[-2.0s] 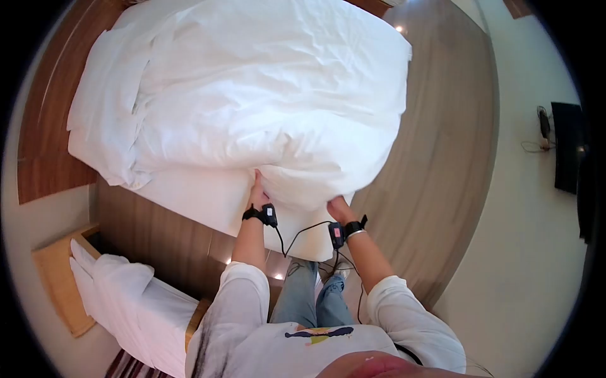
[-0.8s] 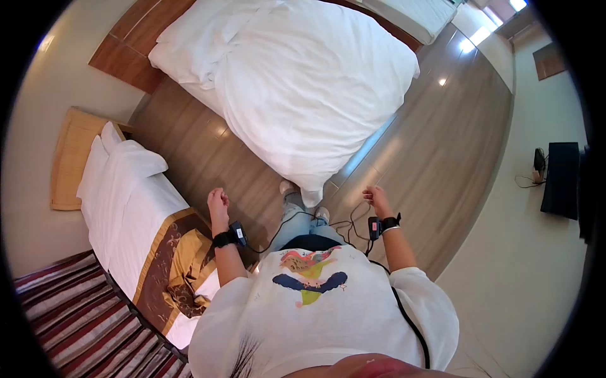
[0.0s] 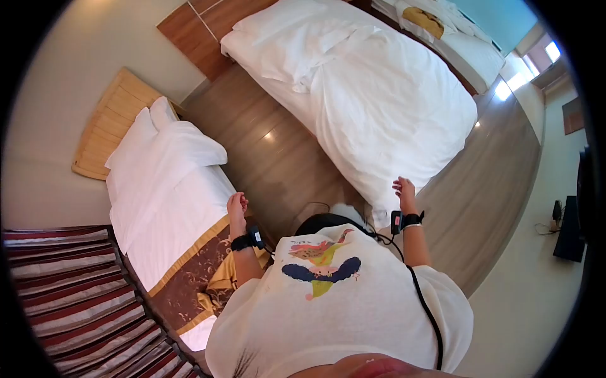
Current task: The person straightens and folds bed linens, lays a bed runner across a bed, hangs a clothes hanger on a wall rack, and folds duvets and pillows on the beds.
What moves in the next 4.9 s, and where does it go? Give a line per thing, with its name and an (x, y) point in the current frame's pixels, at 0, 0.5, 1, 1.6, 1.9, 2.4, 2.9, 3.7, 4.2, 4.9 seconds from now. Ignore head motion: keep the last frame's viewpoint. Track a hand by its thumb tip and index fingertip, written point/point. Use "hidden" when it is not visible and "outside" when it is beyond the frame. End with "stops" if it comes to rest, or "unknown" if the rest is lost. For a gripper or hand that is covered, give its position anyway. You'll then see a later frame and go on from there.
white duvet: (383, 109) (383, 109) (383, 109) (351, 67) (349, 67) (324, 27) (310, 22) (412, 116) stops
left hand: (240, 191)/(243, 192) (227, 108)/(230, 109) (233, 54)/(234, 55) (267, 56)/(265, 56) (280, 55)/(278, 58) (268, 24)/(272, 27) (251, 13)/(253, 15) (267, 20)/(268, 24) (297, 21)/(298, 25) (386, 58)/(389, 64)
right hand: (401, 176)/(400, 179) (357, 111)/(356, 113) (318, 61)/(317, 65) (304, 89)/(315, 93) (308, 84)/(320, 92) (299, 55)/(303, 61) (267, 29)/(272, 30) (246, 129)/(249, 136) (184, 170)/(189, 176) (249, 231)/(254, 233)

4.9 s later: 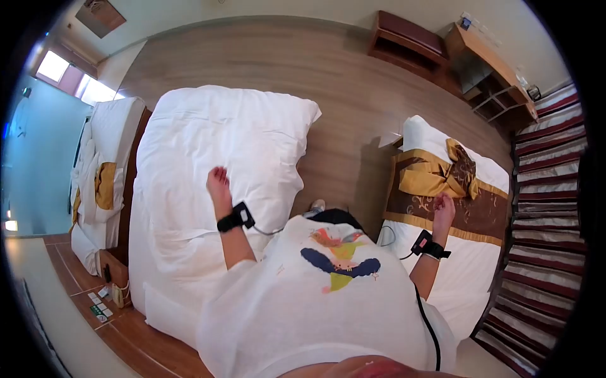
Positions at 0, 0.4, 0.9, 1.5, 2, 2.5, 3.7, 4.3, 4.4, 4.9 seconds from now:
white duvet: (218, 156) (218, 156) (218, 156) (218, 156) (218, 156) (218, 156) (218, 156) (218, 156) (313, 232) (314, 227)
left hand: (214, 168)/(219, 165) (263, 70)/(267, 70) (216, 66)/(218, 66) (209, 54)/(213, 52) (195, 128)/(197, 123) (204, 209)/(202, 205) (231, 190)/(230, 192) (246, 169)/(243, 171) (244, 149)/(241, 151) (197, 130)/(197, 132)
right hand: (445, 195)/(443, 191) (450, 136)/(448, 134) (369, 16)/(366, 16) outside outside (190, 18)/(189, 22) (102, 200)/(105, 201) (214, 233)/(213, 233) (227, 230)/(224, 230) (231, 232)/(232, 232)

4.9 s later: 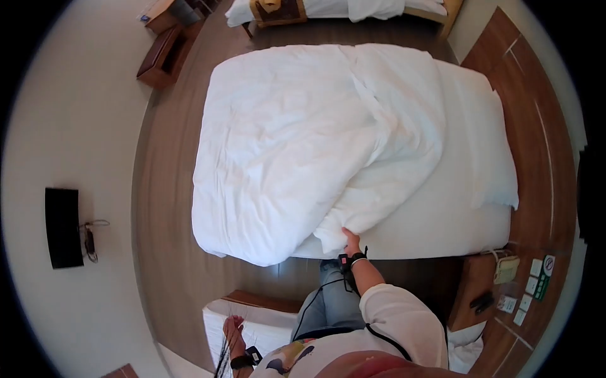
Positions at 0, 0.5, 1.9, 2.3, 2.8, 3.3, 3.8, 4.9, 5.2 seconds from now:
white duvet: (308, 146) (356, 208) (342, 166) (348, 182) (330, 142) stops
left hand: (231, 316)/(235, 316) (282, 317)/(288, 316) (364, 261)/(352, 261) (379, 293)/(373, 291) (348, 322)/(350, 318) outside (210, 360)/(213, 356) (119, 284)/(120, 281) (101, 225)/(103, 224)
right hand: (343, 226)/(345, 225) (484, 291)/(485, 283) (454, 268)/(456, 263) (443, 249)/(444, 241) (483, 269)/(482, 269) (481, 298)/(476, 296) (365, 308)/(359, 303) (140, 206)/(142, 206) (160, 185)/(162, 185)

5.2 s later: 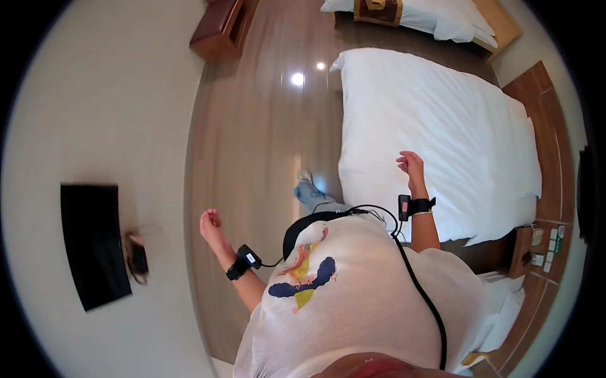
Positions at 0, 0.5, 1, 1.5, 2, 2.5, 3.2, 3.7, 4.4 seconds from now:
brown and gold bed runner: (376, 5) (376, 5) (376, 5) (376, 5) (376, 5) outside (431, 8) (441, 22) (442, 23)
left hand: (202, 210)/(208, 207) (176, 117)/(181, 116) (234, 16)/(238, 17) outside outside outside (441, 9)/(439, 10) (453, 33)/(447, 30) (451, 32)/(449, 32)
right hand: (404, 149)/(399, 149) (369, 89)/(364, 90) (394, 66)/(392, 67) (413, 81)/(412, 82) (418, 21)/(416, 23) (424, 16)/(422, 18) (464, 52)/(463, 52) (460, 59)/(458, 60) (469, 52)/(467, 52)

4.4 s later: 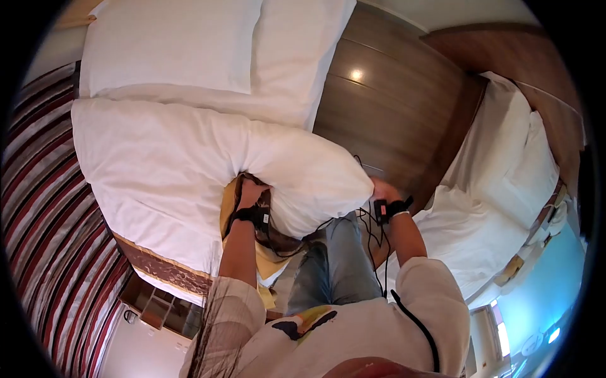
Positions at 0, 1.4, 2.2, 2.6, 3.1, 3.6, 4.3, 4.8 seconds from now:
brown and gold bed runner: (258, 227) (272, 318) outside outside outside outside outside outside
white duvet: (194, 175) (261, 319) stops
left hand: (269, 184)/(263, 176) (286, 342)/(289, 328) outside outside outside outside outside outside
right hand: (356, 188)/(349, 181) (431, 336)/(431, 328) outside outside outside outside outside outside

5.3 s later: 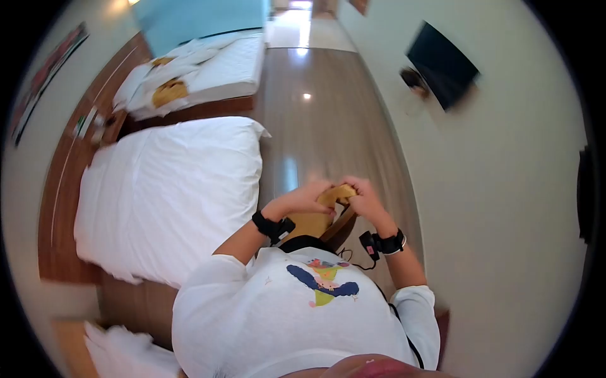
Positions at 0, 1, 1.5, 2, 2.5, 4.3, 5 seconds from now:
brown and gold bed runner: (322, 213) (175, 253) (157, 235) (155, 242) (174, 228) (188, 190) (156, 186)
left hand: (334, 202)/(336, 184) (107, 330)/(101, 326) (75, 186)/(70, 181) (65, 267)/(57, 262) (99, 311)/(91, 311) (132, 325)/(134, 330) (156, 314)/(149, 314)
right hand: (347, 193)/(342, 188) (256, 117)/(258, 120) (177, 177)/(164, 176) (164, 139)/(168, 145) (186, 116)/(176, 119) (195, 70)/(194, 69) (202, 71)/(196, 71)

